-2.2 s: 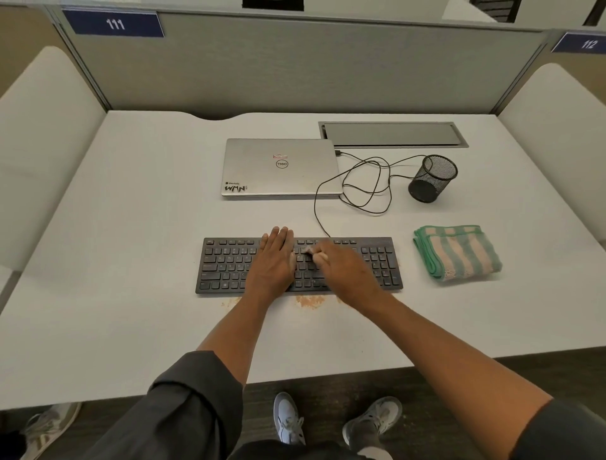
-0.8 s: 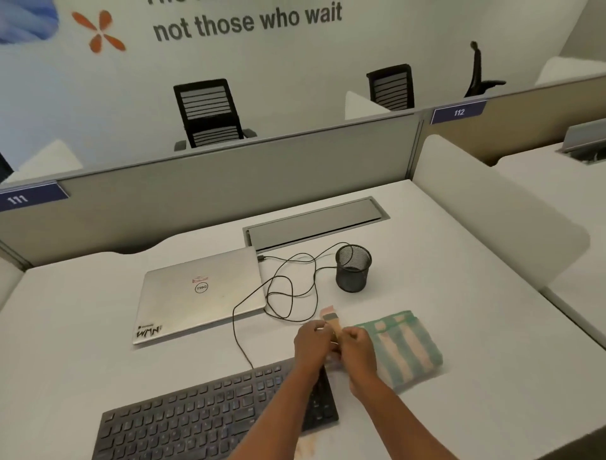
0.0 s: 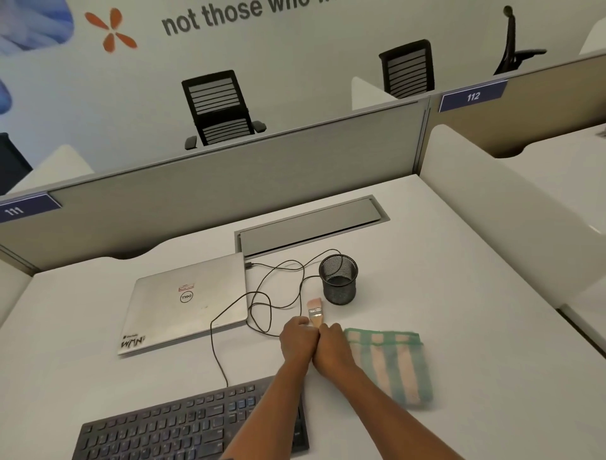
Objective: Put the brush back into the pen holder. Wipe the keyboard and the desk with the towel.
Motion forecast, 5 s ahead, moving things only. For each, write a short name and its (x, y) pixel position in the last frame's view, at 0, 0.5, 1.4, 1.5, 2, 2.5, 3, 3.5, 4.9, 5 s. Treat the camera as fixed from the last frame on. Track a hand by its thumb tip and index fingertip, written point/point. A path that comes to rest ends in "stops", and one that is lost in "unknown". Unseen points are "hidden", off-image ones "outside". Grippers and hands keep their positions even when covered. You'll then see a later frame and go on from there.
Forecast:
green and beige striped towel: (390, 365) (379, 367) (370, 369) (357, 364) (242, 396) (154, 422) (152, 415) (179, 403) (138, 434) (155, 427)
left hand: (315, 332)/(310, 322) (337, 342)/(332, 328) (354, 374)/(331, 354) (343, 373)/(324, 344) (217, 399)/(214, 376) (113, 431)/(132, 419) outside/(78, 420) outside/(83, 416) outside/(78, 418) outside/(78, 419)
right hand: (319, 341)/(320, 333) (364, 347)/(363, 323) (380, 365)/(395, 360) (368, 359)/(387, 350) (215, 387)/(223, 373) (131, 452)/(134, 396) outside/(106, 420) (143, 438)/(140, 406) outside outside/(112, 448)

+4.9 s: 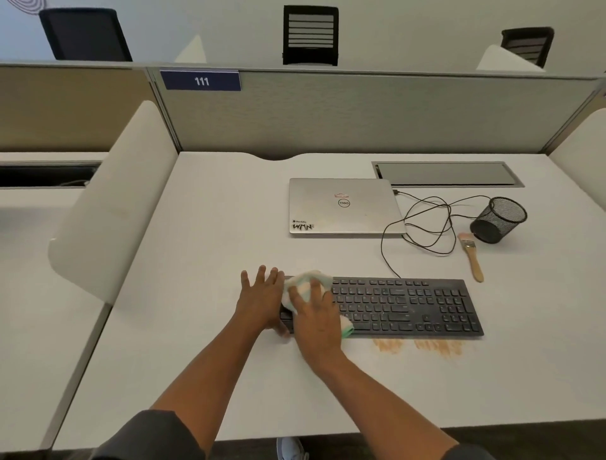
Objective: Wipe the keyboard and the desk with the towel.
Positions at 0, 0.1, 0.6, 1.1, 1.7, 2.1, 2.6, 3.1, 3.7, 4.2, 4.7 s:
green and beige striped towel: (312, 298) (327, 296) (346, 296) (368, 301) (335, 304) (300, 301) (292, 296) (301, 302) (315, 302) (365, 308) (348, 315)
left hand: (289, 334)/(277, 269) (287, 335)/(277, 270) (285, 333)/(276, 269) (286, 334)/(276, 271) (290, 332)/(276, 268) (290, 334)/(281, 277) (291, 331)/(283, 284) (292, 330)/(278, 286) stops
right hand: (298, 330)/(291, 301) (324, 325)/(315, 297) (333, 318)/(328, 290) (359, 321)/(355, 293) (319, 329)/(318, 296) (288, 326)/(290, 295) (282, 316)/(279, 288) (288, 327)/(285, 296) (300, 326)/(296, 297) (360, 326)/(354, 301) (350, 339)/(341, 310)

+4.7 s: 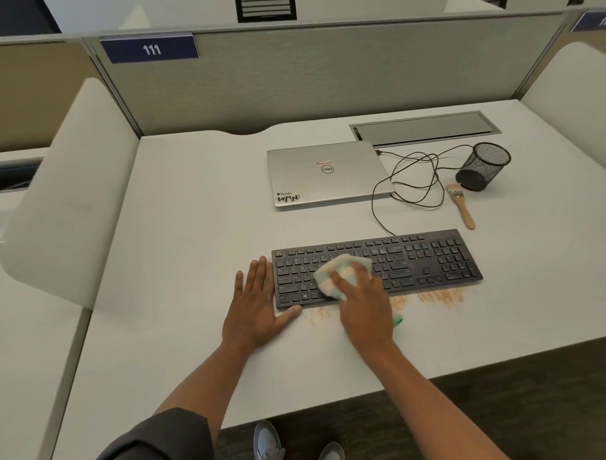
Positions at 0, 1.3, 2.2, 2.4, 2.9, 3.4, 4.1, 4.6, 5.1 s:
green and beige striped towel: (348, 280) (331, 260) (386, 255) (349, 254) (367, 253) (313, 273) (424, 264) (433, 250) (407, 257)
right hand: (354, 303)/(340, 276) (326, 269)/(315, 246) (376, 264)/(373, 240) (343, 264)/(332, 239) (365, 265)/(353, 240) (319, 301)/(303, 276) (422, 280)/(411, 255) (419, 254)/(418, 231) (410, 263)/(391, 246)

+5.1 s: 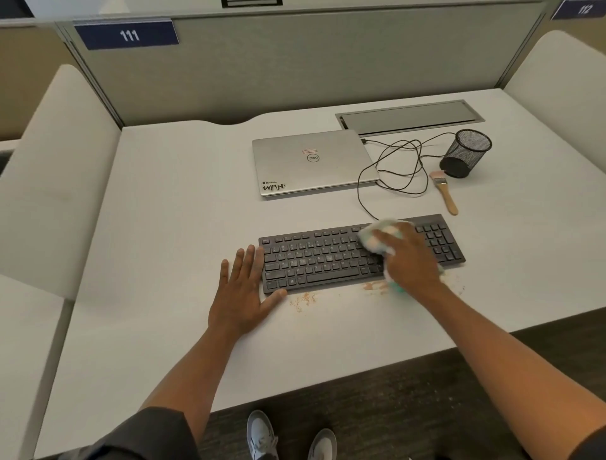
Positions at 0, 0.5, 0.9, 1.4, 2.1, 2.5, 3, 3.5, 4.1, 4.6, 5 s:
green and beige striped towel: (390, 242) (303, 242) (293, 265) (365, 247) (493, 275) (512, 274) (374, 278) (396, 249) (494, 246) (407, 225) (315, 273)
dark grey wired keyboard: (361, 253) (361, 253) (361, 253) (361, 253) (357, 252) (359, 250) (367, 200) (374, 193) (367, 170) (361, 165) (345, 175)
left hand: (282, 288)/(258, 248) (282, 288)/(257, 248) (282, 288)/(257, 249) (281, 287)/(256, 248) (352, 277)/(342, 221) (362, 284)/(361, 219) (364, 236)/(363, 173) (370, 230)/(366, 165) (364, 204)/(360, 143) (356, 198)/(351, 140) (342, 210)/(337, 153)
right hand: (393, 248)/(375, 232) (293, 250)/(283, 228) (304, 283)/(286, 267) (362, 256)/(350, 237) (488, 274)/(503, 252) (495, 276)/(509, 257) (365, 295)/(363, 267) (371, 248)/(374, 235) (474, 246)/(487, 230) (397, 223)/(405, 227) (315, 289)/(298, 269)

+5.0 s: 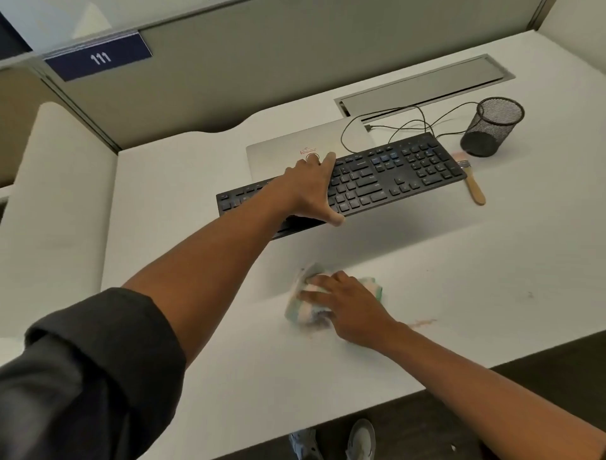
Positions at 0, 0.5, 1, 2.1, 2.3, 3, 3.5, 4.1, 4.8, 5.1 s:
green and beige striped towel: (322, 296) (289, 317) (306, 340) (428, 284) (567, 302) (491, 322) (309, 354) (372, 331) (440, 325) (556, 336)
dark grey wired keyboard: (343, 186) (345, 210) (348, 238) (344, 247) stops
left hand: (343, 225)/(332, 158) (348, 251)/(336, 185) (355, 276)/(343, 211) (363, 336)/(357, 295) (363, 337)/(356, 295) (362, 332)/(358, 294) (280, 361)/(266, 325) (232, 373)/(219, 340) (280, 366)/(272, 331) (331, 348)/(326, 312)
right hand: (324, 313)/(303, 293) (294, 334)/(273, 326) (277, 357)/(272, 330) (425, 294)/(425, 269) (566, 312)/(569, 278) (474, 331)/(477, 301) (289, 375)/(285, 338) (378, 356)/(359, 315) (437, 345)/(422, 303) (531, 341)/(522, 299)

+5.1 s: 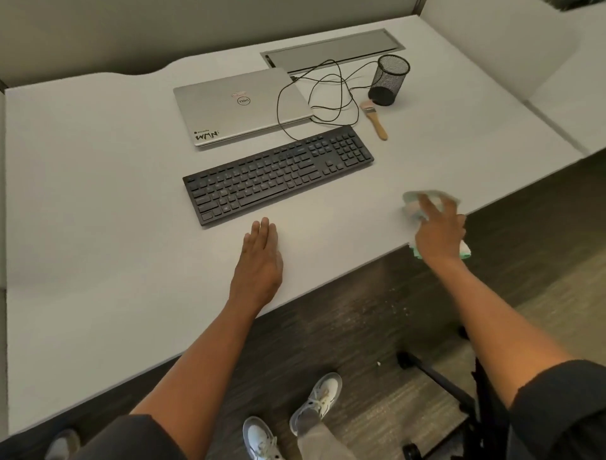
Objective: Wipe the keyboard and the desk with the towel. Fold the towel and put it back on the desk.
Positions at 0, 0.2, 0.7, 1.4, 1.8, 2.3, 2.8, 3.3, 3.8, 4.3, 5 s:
green and beige striped towel: (434, 215) (348, 220) (494, 222) (391, 198) (383, 182) (404, 163) (438, 136) (446, 131) (439, 131) (448, 131) (448, 131)
left hand: (276, 249)/(269, 221) (300, 237)/(293, 211) (299, 233)/(293, 206) (386, 189)/(388, 205) (389, 176)/(385, 181) (404, 146)/(396, 154) (440, 134)/(431, 129) (442, 130)/(432, 110) (441, 143)/(436, 122) (389, 125)/(377, 121) (382, 124)/(382, 125)
right hand: (420, 223)/(413, 194) (349, 238)/(336, 211) (480, 228)/(484, 202) (385, 205)/(405, 174) (385, 182)/(404, 153) (418, 145)/(418, 142) (458, 111)/(451, 115) (452, 119)/(460, 116) (448, 123)/(443, 122) (399, 122)/(392, 118) (397, 117)/(390, 105)

